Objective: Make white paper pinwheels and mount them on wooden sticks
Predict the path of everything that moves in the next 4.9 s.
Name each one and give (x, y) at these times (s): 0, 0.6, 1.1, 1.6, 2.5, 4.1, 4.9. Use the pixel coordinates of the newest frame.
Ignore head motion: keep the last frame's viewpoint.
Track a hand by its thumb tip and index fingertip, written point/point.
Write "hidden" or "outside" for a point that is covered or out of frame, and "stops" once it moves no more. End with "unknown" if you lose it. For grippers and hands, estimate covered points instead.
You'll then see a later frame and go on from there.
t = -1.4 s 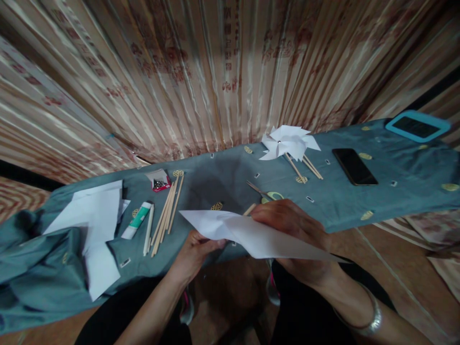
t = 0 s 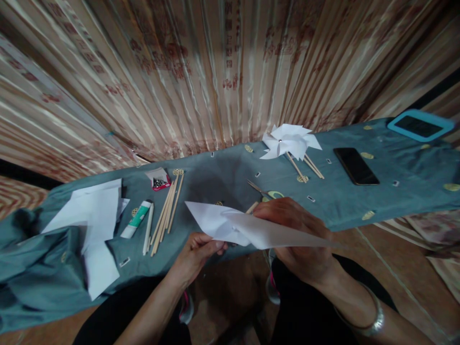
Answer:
white paper pinwheel: (239, 228) (240, 228) (251, 202) (241, 201) (230, 217) hidden (234, 221)
wooden stick: (249, 211) (250, 212) (228, 235) (227, 244) (224, 270) (236, 272) (237, 270)
left hand: (226, 244)/(226, 246) (225, 244)/(225, 247) (230, 241)/(231, 240) (232, 250)/(232, 241) (228, 273)/(232, 263) (242, 274)/(243, 270) (245, 271)/(245, 270)
right hand: (271, 223)/(254, 220) (267, 224)/(253, 221) (254, 204)/(256, 208) (241, 203)/(245, 200) (231, 218)/(236, 214) unknown

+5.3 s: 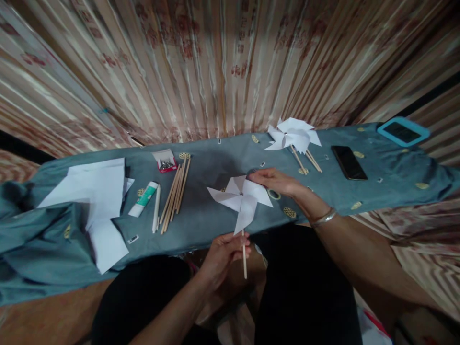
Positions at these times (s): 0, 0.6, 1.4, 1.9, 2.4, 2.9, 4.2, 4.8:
white paper pinwheel: (241, 195) (227, 147) (229, 150) (238, 149) (234, 146) (236, 148) (228, 143) (240, 150)
wooden stick: (243, 238) (234, 190) (226, 190) (226, 187) (226, 180) (227, 181) (221, 184) (228, 188)
left hand: (250, 237)/(249, 236) (242, 191)/(238, 190) (232, 190)/(230, 189) (231, 187)/(231, 186) (231, 187)/(227, 183) (230, 188)/(227, 185) (226, 185)/(221, 182) (232, 191)/(227, 187)
right hand: (246, 178)/(251, 185) (269, 139)/(266, 157) (269, 137)/(266, 150) (258, 148)/(253, 152) (245, 158)/(241, 165) (269, 142)/(268, 153) (265, 151)/(263, 157) (263, 143)/(263, 149)

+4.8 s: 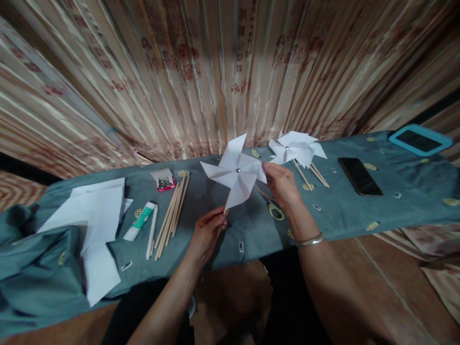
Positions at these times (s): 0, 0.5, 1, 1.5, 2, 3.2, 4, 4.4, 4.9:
white paper pinwheel: (238, 171) (235, 169) (233, 168) (230, 167) (227, 166) (230, 167) (230, 166) stops
wooden stick: (226, 211) (225, 205) (223, 204) (223, 201) (220, 209) (223, 202) (223, 201) (222, 201) (221, 207)
right hand: (261, 164)/(262, 168) (259, 168)/(260, 174) (257, 168)/(256, 176) (251, 173)/(250, 180) (242, 180)/(242, 188) (270, 159)/(269, 162) (255, 170)/(252, 173) (248, 173)/(246, 180) (240, 181)/(239, 188)

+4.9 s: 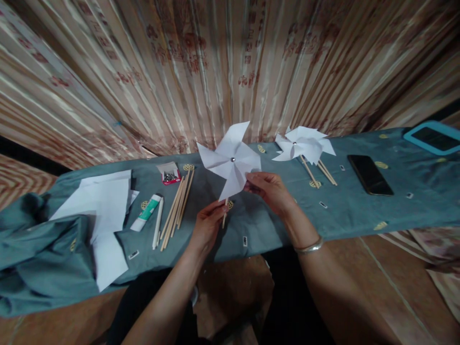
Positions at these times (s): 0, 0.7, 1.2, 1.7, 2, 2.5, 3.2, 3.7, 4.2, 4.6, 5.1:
white paper pinwheel: (233, 159) (235, 160) (236, 160) (237, 161) (236, 161) (235, 160) (238, 162) (234, 160) (234, 160) (233, 159) (241, 164)
right hand: (246, 175)/(245, 182) (265, 161)/(261, 164) (257, 169)/(254, 173) (252, 175)/(252, 176) (250, 176)/(251, 180) (256, 184)/(250, 191) (265, 166)/(264, 173) (254, 178)/(250, 181) (245, 183)/(242, 188) (246, 182)/(243, 187) (268, 163)/(268, 159)

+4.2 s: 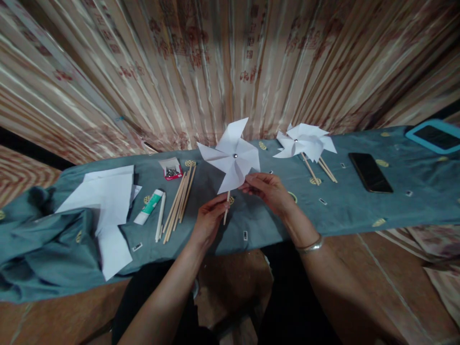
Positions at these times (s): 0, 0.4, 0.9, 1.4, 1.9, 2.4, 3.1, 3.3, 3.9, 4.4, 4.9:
white paper pinwheel: (235, 155) (235, 155) (243, 160) (242, 160) (241, 159) (240, 159) (235, 156) (238, 158) (250, 164) (245, 162) (243, 161)
wooden stick: (229, 195) (228, 192) (233, 195) (234, 195) (233, 193) (232, 196) (228, 192) (230, 193) (238, 200) (236, 197) (234, 204)
left hand: (233, 203)/(229, 195) (232, 203)/(228, 195) (236, 207)/(232, 199) (237, 206)/(232, 199) (236, 206)/(232, 198) (236, 206)/(232, 198) (233, 203)/(229, 196) (234, 205)/(230, 197) (242, 211)/(236, 203) stops
right hand: (246, 178)/(243, 183) (247, 178)/(243, 182) (269, 159)/(269, 156) (263, 164)/(263, 164) (259, 169)/(258, 170) (251, 174)/(253, 178) (243, 184)/(243, 190) (276, 163)/(274, 170) (273, 158)/(269, 162) (266, 168)/(263, 169) (258, 174)/(259, 177)

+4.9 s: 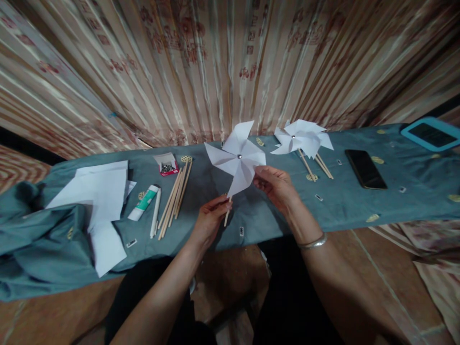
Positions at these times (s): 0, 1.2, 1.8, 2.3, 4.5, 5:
white paper pinwheel: (239, 156) (231, 152) (295, 123) (296, 134) (214, 156) (214, 156)
wooden stick: (230, 199) (233, 190) (307, 158) (301, 160) hidden hidden
left hand: (235, 205)/(230, 198) (236, 207)/(232, 199) (247, 219)/(243, 208) (250, 222)/(246, 213) unknown
right hand: (255, 169)/(255, 173) (229, 191)/(230, 194) (303, 153)/(305, 156) (291, 155)/(301, 156) (26, 304)/(42, 291) (64, 290)/(68, 296)

